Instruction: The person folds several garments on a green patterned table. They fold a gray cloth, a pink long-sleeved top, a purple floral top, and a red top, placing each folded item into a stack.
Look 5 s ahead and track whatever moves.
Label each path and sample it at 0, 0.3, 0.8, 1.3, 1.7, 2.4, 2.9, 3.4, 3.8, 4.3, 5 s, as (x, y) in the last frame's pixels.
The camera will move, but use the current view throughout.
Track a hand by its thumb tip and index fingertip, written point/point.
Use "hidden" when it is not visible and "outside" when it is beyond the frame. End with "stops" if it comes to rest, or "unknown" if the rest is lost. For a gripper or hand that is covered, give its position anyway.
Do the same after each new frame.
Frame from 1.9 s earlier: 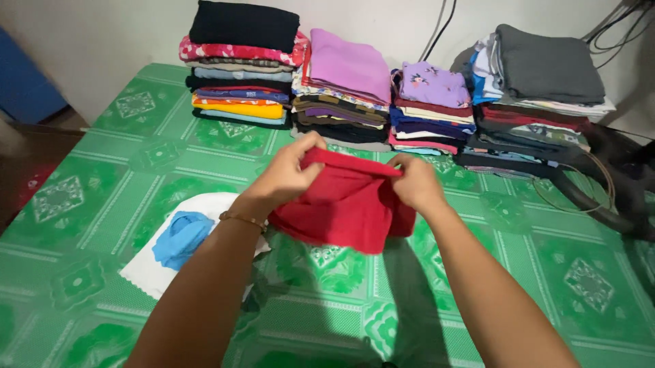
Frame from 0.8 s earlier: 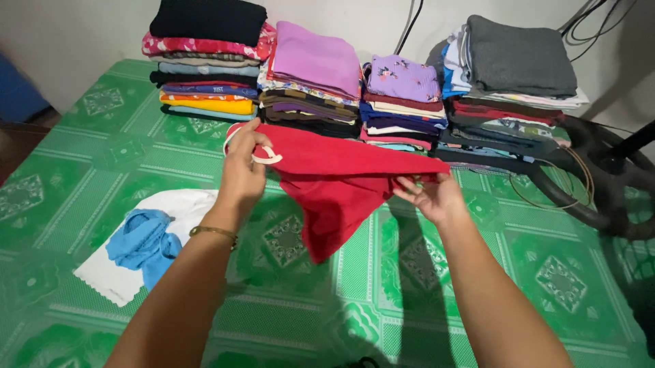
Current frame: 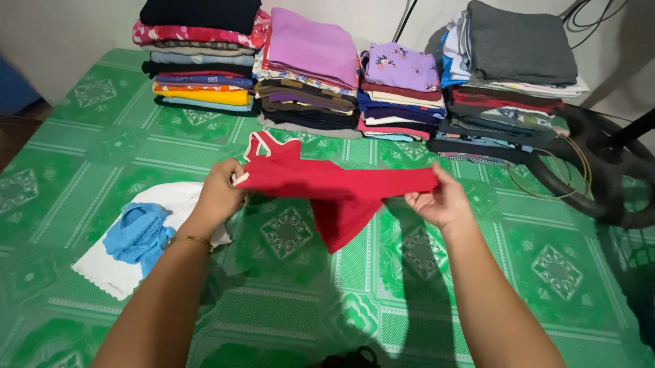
red tank top with white trim: (338, 189) (339, 192) (339, 197) (341, 231) (341, 234) (336, 256) (340, 250) (337, 258) (341, 260) (341, 260) (336, 271)
left hand: (247, 187)/(237, 180) (240, 186)/(236, 177) (240, 170)/(257, 176) (258, 153)/(231, 115) (280, 274)/(275, 257) (199, 268)/(208, 246) (248, 302)/(236, 301) (256, 319)/(254, 314) (264, 342)/(250, 322) (266, 352)/(271, 341) (252, 314)/(254, 307)
right hand: (436, 162)/(426, 168) (454, 166)/(445, 164) (431, 188)/(432, 155) (468, 166)/(482, 149) (412, 258)/(421, 239) (447, 309)/(456, 314) (446, 343)/(455, 339) (463, 345)/(473, 348) (461, 361)/(450, 354) (457, 364)/(445, 343) (495, 343)/(483, 339)

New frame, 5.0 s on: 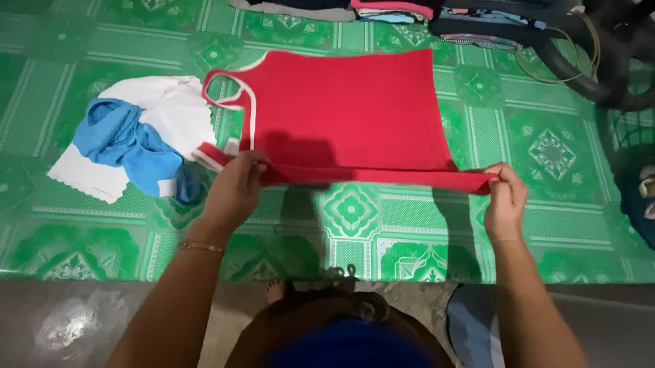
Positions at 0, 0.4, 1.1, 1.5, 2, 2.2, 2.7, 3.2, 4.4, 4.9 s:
red tank top with white trim: (343, 123) (353, 131) (349, 115) (350, 120) (357, 121) (359, 91) (357, 111) (352, 123) (340, 105) (333, 109)
left hand: (261, 167)/(262, 160) (268, 112)/(267, 99) (279, 115)/(273, 109) (287, 80)/(286, 66) (295, 62)/(293, 54) (300, 23)/(298, 17) (283, 120)/(286, 103) (307, 131)/(302, 102) (316, 102)/(315, 100) (304, 116)/(287, 88)
right hand: (494, 179)/(482, 179) (470, 129)/(468, 129) (432, 113)/(451, 107) (424, 84)/(424, 69) (424, 78)/(421, 64) (446, 64)/(449, 52) (430, 136)/(436, 123) (426, 131)/(458, 131) (366, 97)/(367, 84) (388, 107)/(387, 88)

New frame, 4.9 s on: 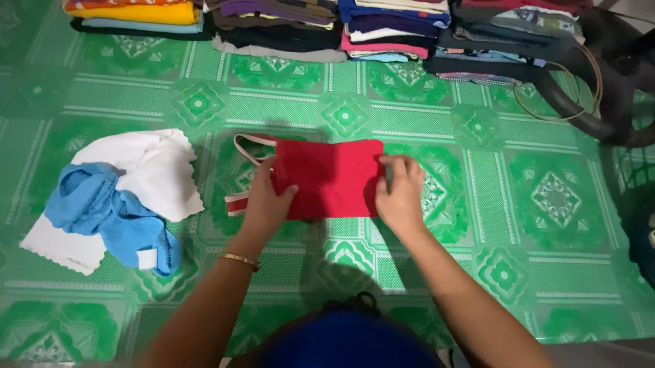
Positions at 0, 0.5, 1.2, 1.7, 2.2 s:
red tank top with white trim: (325, 180) (320, 181) (335, 148) (319, 21) outside
left hand: (295, 187)/(275, 157) (294, 188)/(280, 161) (288, 129)/(301, 139) outside outside
right hand: (384, 179)/(382, 159) (341, 184)/(354, 155) (380, 124)/(364, 116) outside/(364, 3) outside

